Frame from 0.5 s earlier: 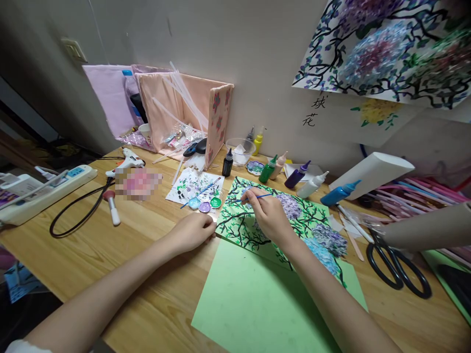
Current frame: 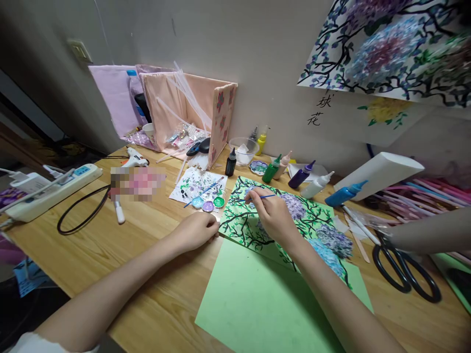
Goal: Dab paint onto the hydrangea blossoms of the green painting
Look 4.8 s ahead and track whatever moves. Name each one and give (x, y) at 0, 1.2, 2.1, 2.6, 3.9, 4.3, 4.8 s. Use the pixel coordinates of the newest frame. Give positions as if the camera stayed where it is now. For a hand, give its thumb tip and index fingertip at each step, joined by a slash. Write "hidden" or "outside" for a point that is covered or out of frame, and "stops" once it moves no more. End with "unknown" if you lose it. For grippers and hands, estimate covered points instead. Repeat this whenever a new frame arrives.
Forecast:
thin blue paintbrush: (258, 198) (238, 211) (261, 196) (260, 197) (259, 198) (253, 201) (245, 206)
right hand: (252, 193)/(246, 204) (233, 208)/(227, 217) (254, 190)/(250, 203) (251, 192)/(249, 204) (248, 194)/(246, 204) (245, 197)/(236, 205) (240, 202)/(232, 209)

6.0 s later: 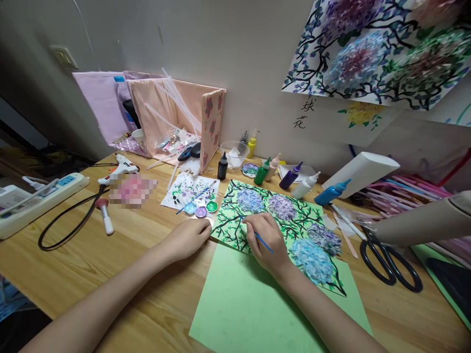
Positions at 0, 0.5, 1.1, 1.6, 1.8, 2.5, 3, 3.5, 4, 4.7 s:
thin blue paintbrush: (258, 235) (254, 238) (254, 237) (256, 235) (257, 236) (256, 235) (257, 236) (259, 236) (257, 234) (248, 225)
right hand: (249, 227)/(242, 226) (246, 228)/(238, 227) (246, 228)/(240, 227) (246, 227)/(240, 227) (247, 227)/(241, 227) (247, 226)/(240, 226) (248, 227)/(241, 226) (249, 228)/(242, 227) (249, 227)/(242, 227) (235, 218)/(227, 222)

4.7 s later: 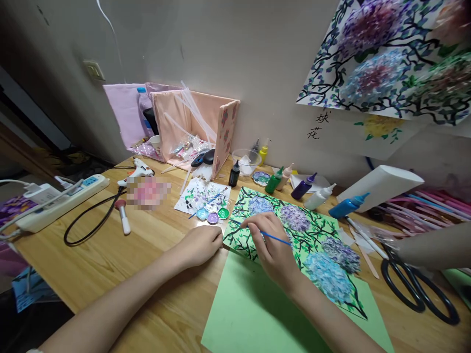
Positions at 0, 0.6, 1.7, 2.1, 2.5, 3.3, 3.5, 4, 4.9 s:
thin blue paintbrush: (263, 233) (238, 212) (269, 199) (269, 199) (269, 200) (268, 200) (268, 201) (247, 212) (268, 199)
right hand: (251, 226)/(242, 229) (230, 207)/(226, 219) (262, 191)/(261, 209) (261, 192)/(260, 210) (260, 192)/(259, 209) (260, 193)/(259, 210) (260, 193)/(258, 210) (238, 209)/(230, 214) (261, 195)/(260, 208)

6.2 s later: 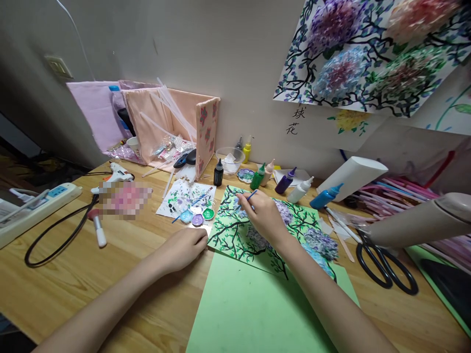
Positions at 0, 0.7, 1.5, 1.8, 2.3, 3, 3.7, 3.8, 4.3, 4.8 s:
thin blue paintbrush: (247, 199) (247, 199) (246, 200) (245, 201) (226, 215) (264, 209) (266, 213) stops
right hand: (238, 197)/(242, 212) (239, 197)/(242, 211) (238, 197)/(243, 212) (239, 197)/(237, 208) (215, 217)/(207, 219) (258, 203)/(255, 215) (254, 208)/(251, 217) stops

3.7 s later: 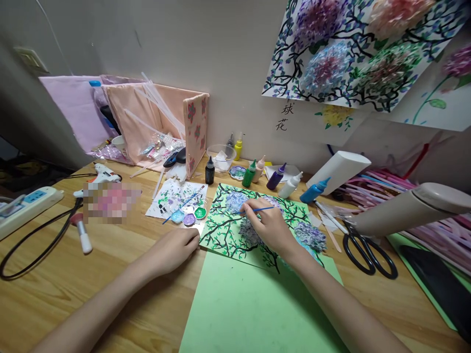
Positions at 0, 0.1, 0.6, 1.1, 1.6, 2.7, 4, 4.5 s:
thin blue paintbrush: (257, 210) (256, 210) (257, 210) (254, 211) (255, 211) (230, 217) (259, 206) (258, 206)
right hand: (245, 206)/(242, 215) (245, 206)/(242, 215) (245, 206)/(244, 216) (243, 207)/(242, 217) (244, 207)/(242, 217) (219, 215)/(214, 223) (250, 203)/(246, 216) (248, 203)/(246, 216)

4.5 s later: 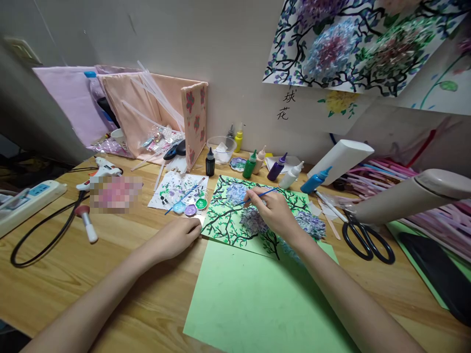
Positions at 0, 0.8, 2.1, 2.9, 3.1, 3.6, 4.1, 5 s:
thin blue paintbrush: (258, 195) (257, 196) (219, 202) (253, 196) (253, 195) (251, 197) (252, 196) (211, 205)
right hand: (247, 192)/(246, 205) (246, 194)/(246, 208) (211, 201)/(207, 208) (243, 194)/(246, 208) (243, 195)/(245, 208) (242, 196)/(246, 210) (242, 196)/(245, 209) (201, 207)/(199, 214)

